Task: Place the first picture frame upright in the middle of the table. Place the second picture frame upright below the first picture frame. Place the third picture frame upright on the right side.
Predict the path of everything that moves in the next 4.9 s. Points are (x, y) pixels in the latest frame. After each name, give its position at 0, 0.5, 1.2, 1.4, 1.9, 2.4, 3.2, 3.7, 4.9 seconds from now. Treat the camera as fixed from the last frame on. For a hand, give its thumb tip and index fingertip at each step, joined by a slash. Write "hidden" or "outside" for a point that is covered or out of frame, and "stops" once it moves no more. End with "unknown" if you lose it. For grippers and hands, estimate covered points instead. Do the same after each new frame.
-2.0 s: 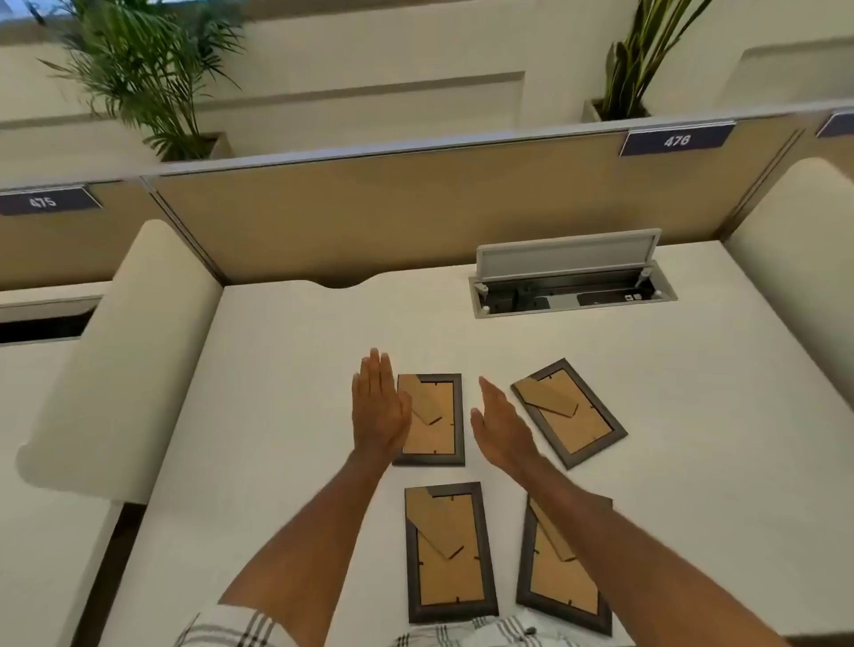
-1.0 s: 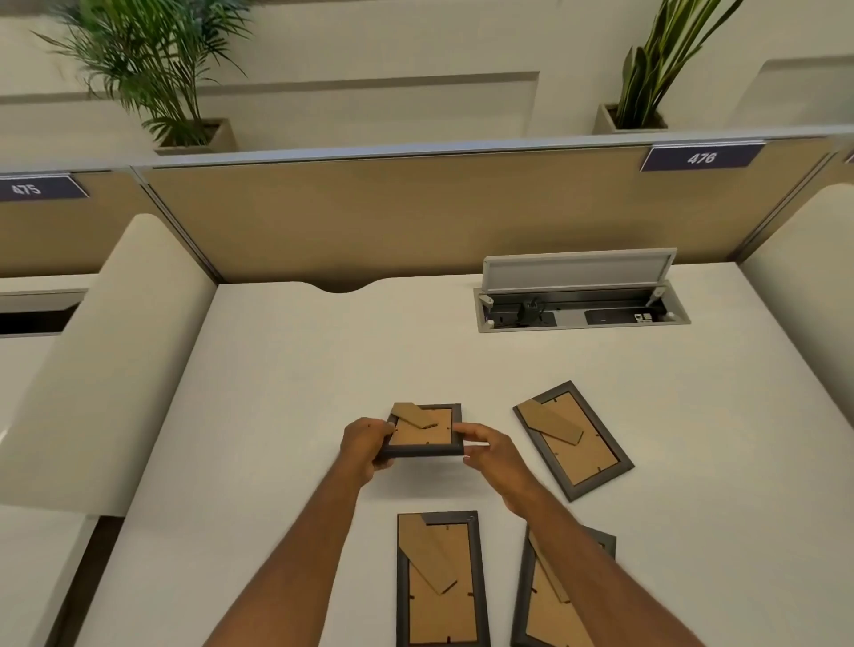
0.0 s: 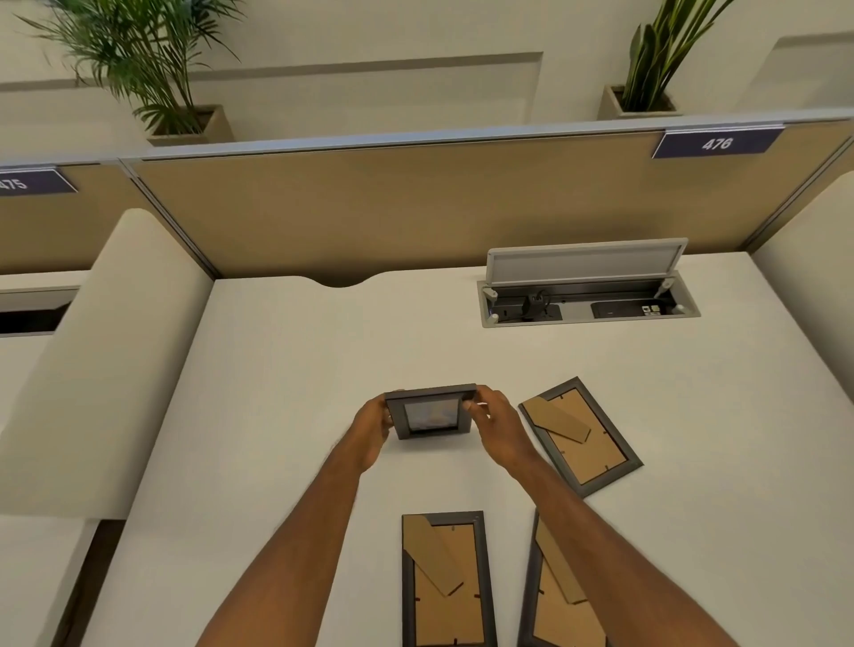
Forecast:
dark brown picture frame with blue floral print: (447, 582) (447, 582) (447, 582) (448, 585) (448, 592) (444, 582) (441, 530) (440, 532) (434, 520)
brown picture frame with green floral print: (560, 594) (560, 594) (560, 594) (560, 594) (560, 594) (560, 594) (560, 594) (560, 594) (579, 611)
left hand: (393, 403)/(410, 398) (391, 395)/(412, 396) (387, 478)/(401, 479) (408, 542)/(406, 533) (423, 553)/(422, 551) (414, 521)/(414, 517) (399, 493)/(419, 494) (394, 505)/(412, 513) (540, 608)/(533, 577)
right hand: (471, 401)/(463, 398) (468, 392)/(466, 391) (476, 526)/(483, 503) (472, 578)/(487, 546) (487, 586)/(490, 557) (496, 589)/(473, 538) (468, 529)/(461, 516) (470, 542)/(469, 515) (587, 605)/(580, 591)

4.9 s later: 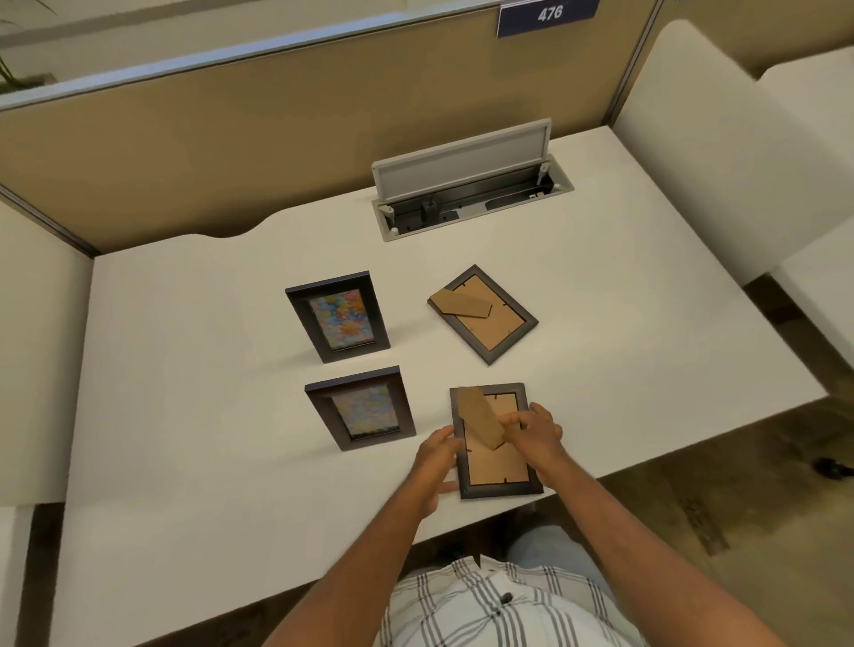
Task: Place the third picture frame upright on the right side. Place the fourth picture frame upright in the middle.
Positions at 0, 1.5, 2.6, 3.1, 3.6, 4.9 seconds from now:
brown picture frame with green floral print: (495, 440) (499, 407) stops
reddish-brown picture frame with multicolor print: (482, 313) (482, 313) (482, 313) (484, 307) (487, 299) (490, 283)
left hand: (461, 446)/(457, 429) (437, 364)/(470, 387) (457, 300)/(445, 307) (457, 306)/(459, 299) (466, 293)/(465, 290) (459, 292)/(465, 293)
right hand: (501, 435)/(495, 427) (545, 367)/(519, 386) (536, 312)/(537, 309) (534, 323)/(523, 325) (521, 331)/(520, 309) (514, 254)/(515, 244)

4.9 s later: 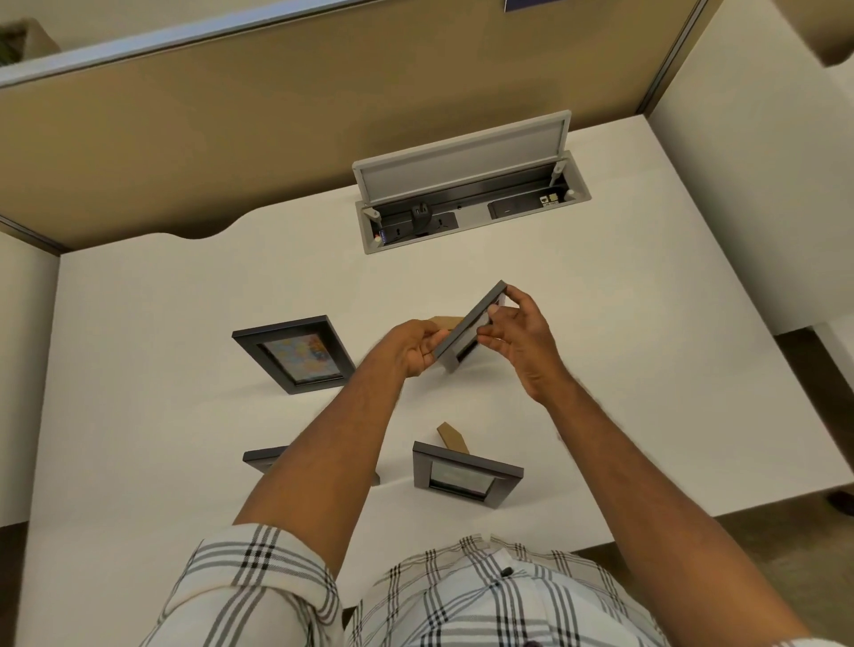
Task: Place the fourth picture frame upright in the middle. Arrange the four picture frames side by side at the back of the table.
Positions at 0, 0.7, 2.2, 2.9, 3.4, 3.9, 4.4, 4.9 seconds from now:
black picture frame with colorful print: (298, 355) (298, 355) (303, 357) (312, 354) (305, 319) stops
reddish-brown picture frame with multicolor print: (470, 327) (457, 328) (452, 326) stops
left hand: (434, 334)/(443, 333) (434, 326)/(446, 329) (235, 327)/(255, 337) (234, 338)/(283, 335) (230, 299)/(276, 295) (249, 304)/(276, 303) (276, 336)/(277, 318) (274, 335)/(274, 317)
right hand: (493, 308)/(499, 289) (484, 310)/(493, 291) (340, 346)/(338, 324) (342, 362)/(333, 355) (332, 326)/(324, 319) (329, 310)/(329, 294) (426, 286)/(394, 247) (483, 329)/(472, 299)

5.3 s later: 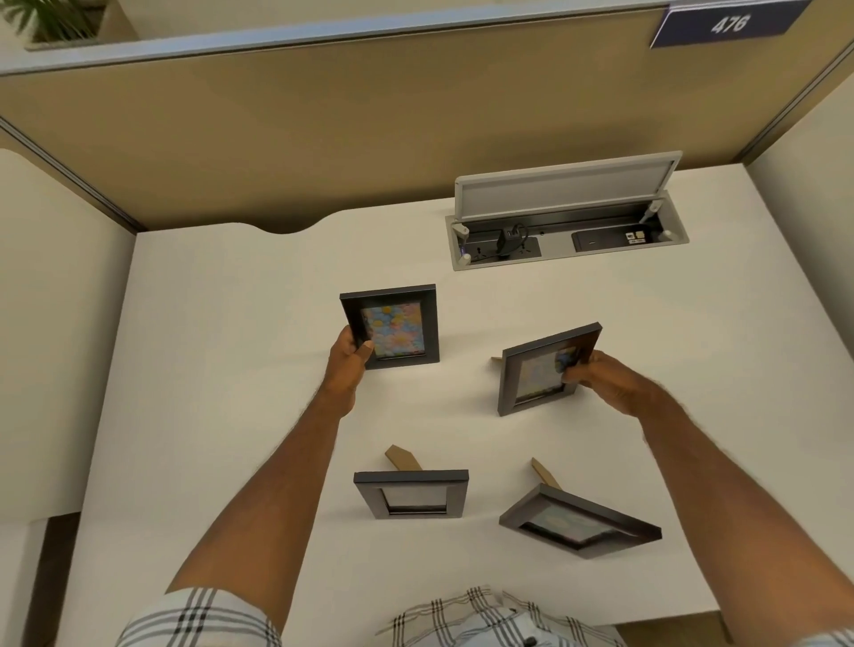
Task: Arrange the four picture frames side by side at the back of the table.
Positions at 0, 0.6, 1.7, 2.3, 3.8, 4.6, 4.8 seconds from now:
black picture frame with colorful print: (392, 327) (377, 328) (368, 327) (368, 328) (373, 332) stops
brown picture frame with green floral print: (576, 522) (576, 522) (576, 522) (576, 522) (567, 516) (564, 332) (557, 316)
reddish-brown picture frame with multicolor print: (546, 370) (491, 319) (461, 315) stops
left hand: (369, 344)/(367, 326) (355, 349)/(351, 329) (348, 346)/(344, 328) (348, 347)/(344, 328) (349, 350)/(349, 331) stops
right hand: (566, 384)/(550, 363) (507, 335)/(503, 317) (475, 329)/(477, 314) (473, 335)/(476, 311) (577, 532)/(575, 502) (577, 348)/(569, 329) (569, 332)/(561, 314)

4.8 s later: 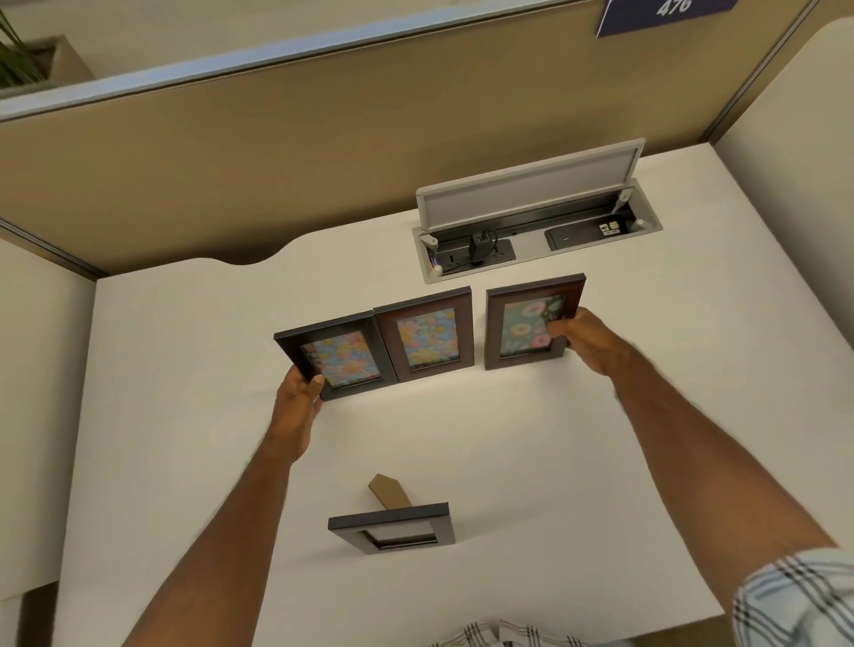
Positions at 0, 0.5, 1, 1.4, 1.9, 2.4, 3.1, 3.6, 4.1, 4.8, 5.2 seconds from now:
black picture frame with colorful print: (340, 358) (339, 357) (339, 358) (318, 365) (315, 367) (310, 367) (296, 373) stops
dark brown picture frame with blue floral print: (395, 528) (395, 528) (395, 528) (395, 528) (395, 528) (395, 528) (395, 528) (397, 531) (467, 509) (587, 345) (562, 308)
brown picture frame with green floral print: (532, 323) (522, 314) (516, 314) (495, 323) (492, 324) (489, 325) (475, 328) stops
left hand: (324, 377)/(322, 357) (323, 377)/(320, 356) (321, 379)/(317, 357) (301, 386)/(296, 366) (297, 388)/(293, 368) (295, 389)/(290, 369) (286, 406)/(271, 390) (346, 506)/(366, 497) (416, 487)/(448, 476) (515, 339)/(521, 310) (490, 329)/(487, 288)
right hand: (546, 338)/(537, 320) (536, 325)/(531, 309) (528, 325)/(525, 310) (509, 334)/(504, 317) (505, 333)/(503, 319) (501, 335)/(498, 319) (488, 348)/(506, 313) (475, 528)/(457, 483) (502, 522)/(474, 487) (616, 356)/(600, 343) (588, 320)/(572, 308)

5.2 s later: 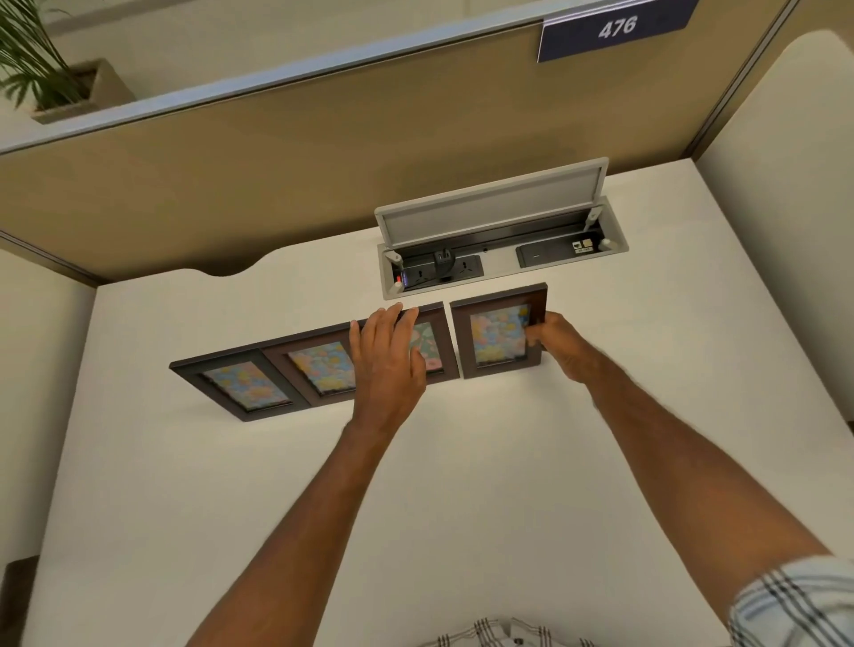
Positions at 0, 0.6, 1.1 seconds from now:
right hand: (526, 345)/(516, 331) (516, 340)/(511, 323) (518, 341)/(530, 322)

